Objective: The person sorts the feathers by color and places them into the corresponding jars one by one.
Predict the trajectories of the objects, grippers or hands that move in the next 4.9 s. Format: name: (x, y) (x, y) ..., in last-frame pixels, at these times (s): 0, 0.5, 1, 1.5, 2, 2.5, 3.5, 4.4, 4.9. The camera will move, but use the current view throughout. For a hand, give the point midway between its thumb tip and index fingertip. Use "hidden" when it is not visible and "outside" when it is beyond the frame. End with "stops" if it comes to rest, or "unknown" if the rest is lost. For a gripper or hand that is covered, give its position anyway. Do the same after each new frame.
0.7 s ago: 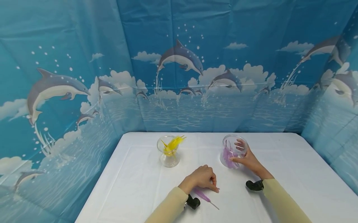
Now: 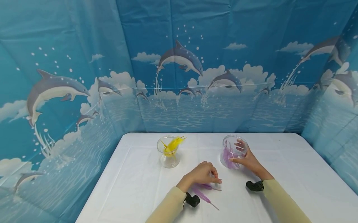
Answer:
purple feather: hidden (216, 154) (228, 135) hidden hidden hidden hidden hidden hidden
purple feather: (207, 186) (207, 186) (207, 186) (207, 186) (207, 186) hidden hidden (219, 153) (230, 139)
left hand: (224, 181) (227, 143) (228, 127) (228, 135) (227, 172) (221, 190) (222, 190) (229, 143) (234, 128)

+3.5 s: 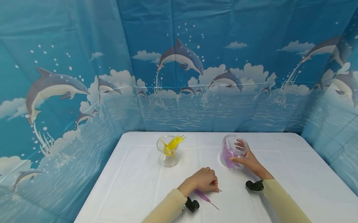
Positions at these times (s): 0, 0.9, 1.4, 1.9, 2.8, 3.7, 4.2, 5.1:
purple feather: hidden (219, 153) (230, 138) hidden hidden hidden hidden hidden
purple feather: (205, 198) (205, 198) (205, 198) (205, 198) hidden hidden hidden (231, 140)
left hand: (222, 190) (229, 143) (234, 128) (229, 135) (222, 203) (221, 205) (227, 181) (234, 125)

